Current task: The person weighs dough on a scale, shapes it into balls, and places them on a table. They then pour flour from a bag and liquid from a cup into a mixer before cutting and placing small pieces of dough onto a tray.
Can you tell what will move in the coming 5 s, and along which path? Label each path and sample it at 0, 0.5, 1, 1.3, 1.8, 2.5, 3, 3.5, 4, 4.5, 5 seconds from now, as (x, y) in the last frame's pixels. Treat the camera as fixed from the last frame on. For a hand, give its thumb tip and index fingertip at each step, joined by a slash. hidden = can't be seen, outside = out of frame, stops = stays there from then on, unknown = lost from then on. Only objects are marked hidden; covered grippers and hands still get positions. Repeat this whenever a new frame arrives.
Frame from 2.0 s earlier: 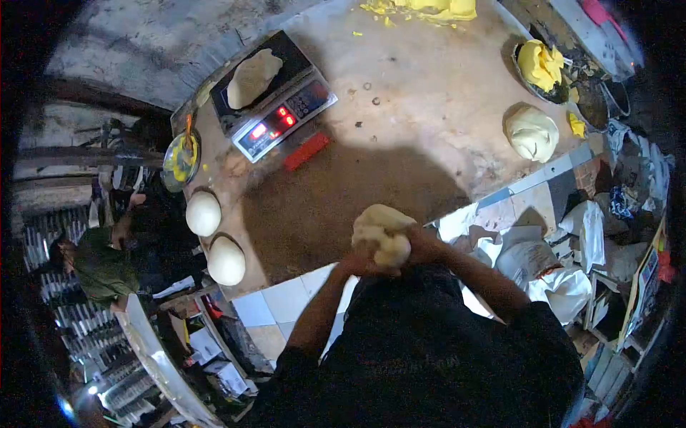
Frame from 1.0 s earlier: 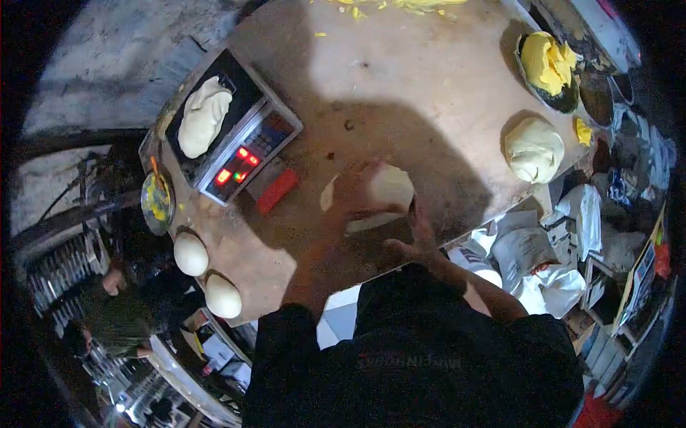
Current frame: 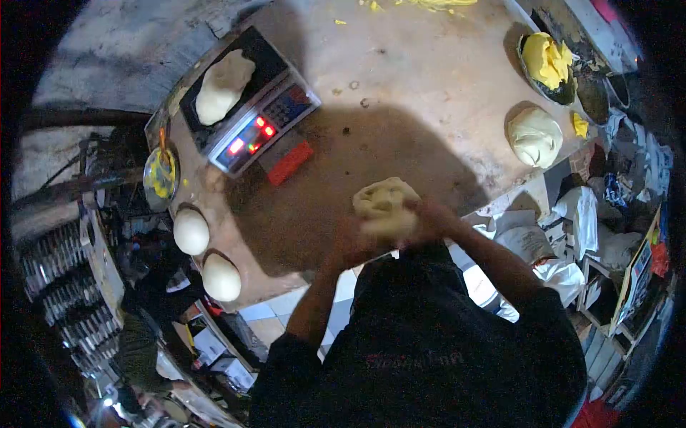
smooth dough ball: (387, 210) (384, 157) (380, 217) (406, 205) (394, 141) (377, 169) (363, 205) (364, 220) (253, 263) (211, 288) (220, 283)
left hand: (386, 234)/(377, 218) (414, 166)/(398, 139) (393, 247)/(383, 231) (413, 259)/(407, 231) (397, 144)/(376, 125) (386, 167)/(373, 140) (369, 207)/(355, 177) (350, 244)/(319, 225) (256, 284)/(239, 273) (204, 292)/(187, 303) (221, 237)/(200, 236)
right hand: (405, 233)/(402, 210) (394, 172)/(400, 150) (380, 244)/(373, 220) (416, 253)/(405, 234) (379, 118)/(387, 115) (387, 150)/(384, 145) (346, 191)/(345, 176) (398, 179)/(399, 177) (244, 239)/(245, 237) (267, 259)/(268, 252) (549, 152)/(541, 151)

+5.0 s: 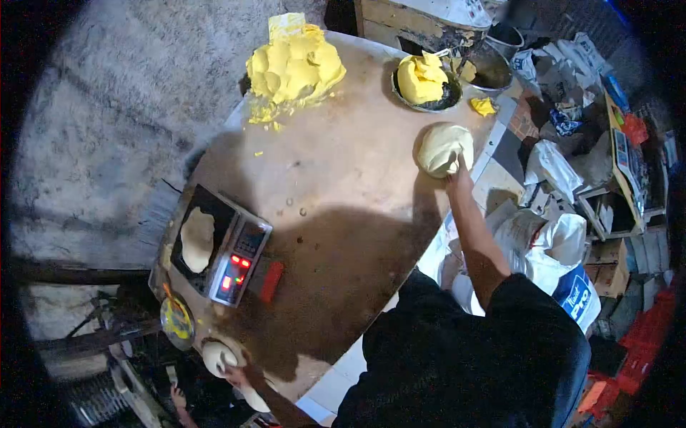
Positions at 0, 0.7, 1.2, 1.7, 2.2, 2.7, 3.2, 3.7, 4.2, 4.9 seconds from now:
pale dough ball: (445, 150) (376, 228) (337, 247) (333, 240) (338, 294) (330, 251) (340, 278) (335, 281) (324, 240) (335, 291)
left hand: (241, 352)/(224, 356) (296, 369)/(275, 369) (351, 281)/(325, 262) (348, 242)/(335, 237) (364, 316)/(349, 302) (303, 245)/(292, 251) (348, 285)/(334, 268) (371, 308)/(351, 296) (316, 225)/(297, 218) (353, 301)/(349, 293)
right hand: (460, 156)/(455, 159) (374, 273)/(372, 246) (313, 217)/(309, 204) (336, 247)/(329, 232) (363, 312)/(344, 295) (322, 213)/(328, 200) (349, 287)/(336, 269) (373, 299)/(356, 283) (348, 210)/(348, 205) (347, 303)/(337, 294)

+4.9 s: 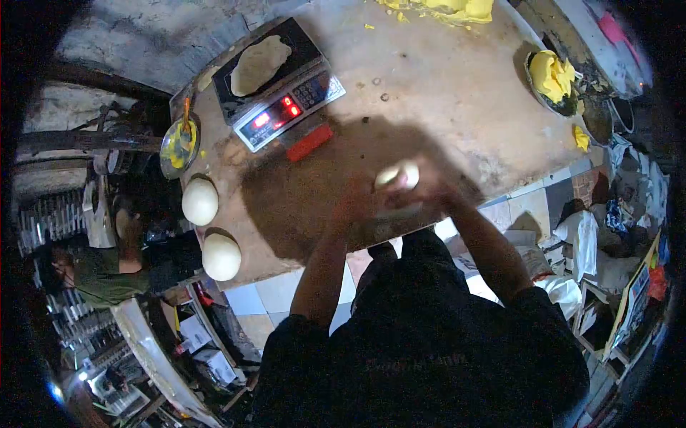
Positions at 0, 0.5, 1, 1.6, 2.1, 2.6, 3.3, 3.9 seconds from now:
pale dough ball: (394, 180) (408, 140) (415, 111) (380, 149) (362, 196) (351, 209) (219, 233) (186, 312)
left hand: (398, 204)/(392, 196) (408, 175)/(393, 160) (414, 152)/(389, 130) (396, 156)/(381, 132) (382, 186)/(368, 160) (360, 217)/(338, 196) (236, 254)/(220, 247) (188, 380)/(184, 377)
right hand: (394, 202)/(387, 187) (410, 168)/(417, 145) (397, 101)/(397, 101) (387, 136)/(390, 139) (363, 172)/(363, 165) (394, 170)/(394, 168) (236, 169)/(240, 155) (180, 316)/(178, 311)

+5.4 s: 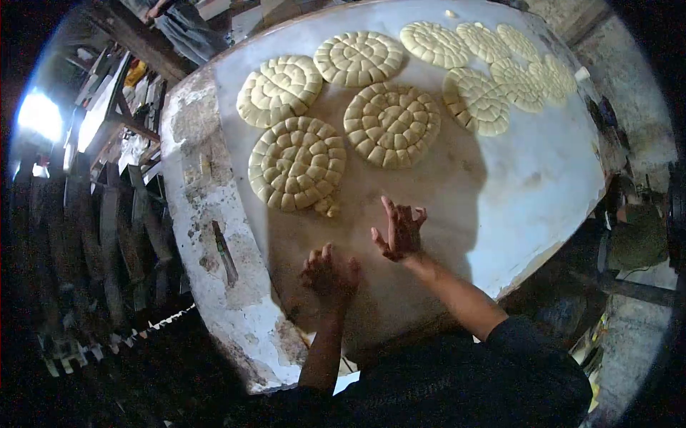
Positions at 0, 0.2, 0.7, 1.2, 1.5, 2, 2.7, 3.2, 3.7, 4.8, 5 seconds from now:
clump of segmented dough: (399, 138) (399, 138) (399, 138) (412, 132) (410, 131) (416, 135) (406, 258) (415, 377) (529, 414) (578, 402) (596, 381)
left hand: (351, 260)/(328, 246) (353, 261)/(330, 249) (409, 214)/(400, 211) (394, 166)/(385, 174) (397, 152)/(388, 163) (409, 132)/(410, 136) (388, 258)/(383, 251) (391, 385)/(397, 364) (528, 411)/(534, 405) (587, 401)/(589, 396) (603, 380)/(602, 378)
right hand: (376, 228)/(385, 200) (381, 222)/(392, 197) (446, 122)/(444, 124) (422, 98)/(428, 94) (418, 106)/(427, 103) (421, 104)/(415, 109) (431, 266)/(419, 263) (450, 379)/(431, 374) (546, 425)/(545, 420) (584, 411)/(585, 405) (600, 391)/(601, 386)

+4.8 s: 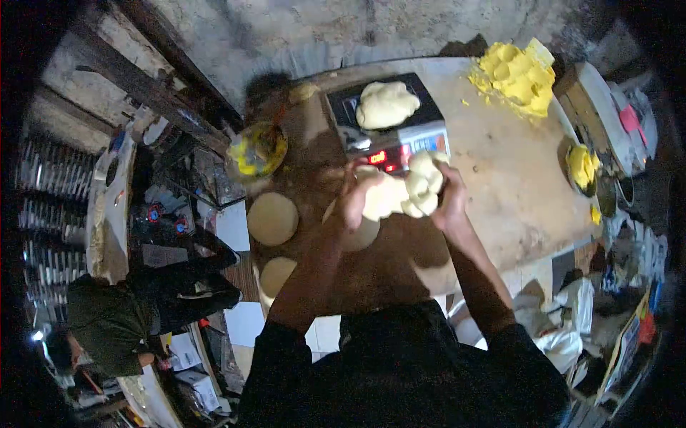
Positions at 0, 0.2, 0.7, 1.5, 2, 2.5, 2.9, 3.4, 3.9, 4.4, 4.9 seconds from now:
clump of segmented dough: (402, 189) (388, 102) stops
small dough piece: hidden hidden hidden hidden hidden hidden (470, 153) (483, 173) (476, 154) (476, 154) hidden
left hand: (377, 172)/(370, 161) (363, 89)/(367, 90) (285, 231)/(271, 231) (316, 274)/(311, 274) (430, 137)/(427, 137) (413, 109)/(408, 92) (426, 131)/(420, 106) (407, 224)/(405, 209) (373, 186)/(365, 177) (404, 122)/(395, 126) (413, 89)/(412, 78)
right hand: (443, 163)/(424, 157) (417, 77)/(399, 80) (512, 166)/(510, 165) (439, 217)/(441, 213) (454, 152)/(454, 154) (425, 108)/(424, 104) (496, 140)/(483, 134) (481, 177)/(487, 157) (403, 149)/(400, 139) (442, 94)/(442, 91) (409, 87)/(406, 82)

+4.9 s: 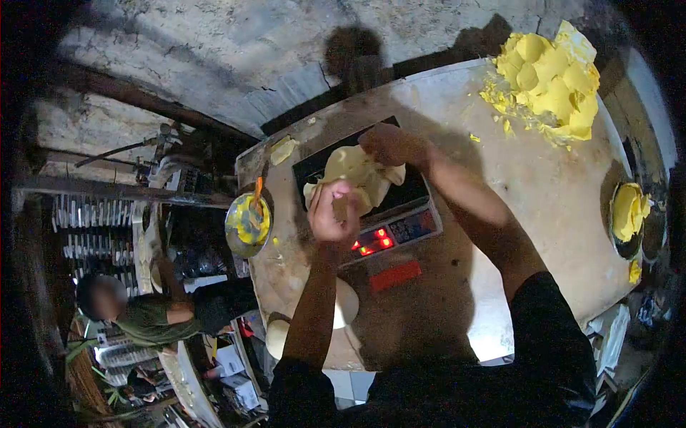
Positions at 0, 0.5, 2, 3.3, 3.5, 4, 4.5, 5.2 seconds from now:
flat oblong dough lump: hidden hidden hidden hidden hidden (324, 170) (370, 177) hidden
clump of segmented dough: (355, 178) (352, 179) (359, 183) (336, 188) (336, 188) (345, 185) (402, 170) (472, 308)
tiny dough scrap: hidden (388, 143) (465, 190) (462, 199) stops
left hand: (351, 196)/(345, 182) (395, 148)/(387, 137) (342, 190)/(317, 156) (281, 254)/(279, 245) (285, 252)/(284, 245) (312, 225)/(291, 206) (344, 210)/(335, 192) (457, 333)/(458, 312)
right hand: (374, 156)/(369, 148) (393, 138)/(390, 138) (456, 194)/(459, 188) (386, 166)/(389, 154) (331, 188)/(321, 172) (318, 195)/(322, 176) (411, 177)/(416, 142) (483, 285)/(486, 269)

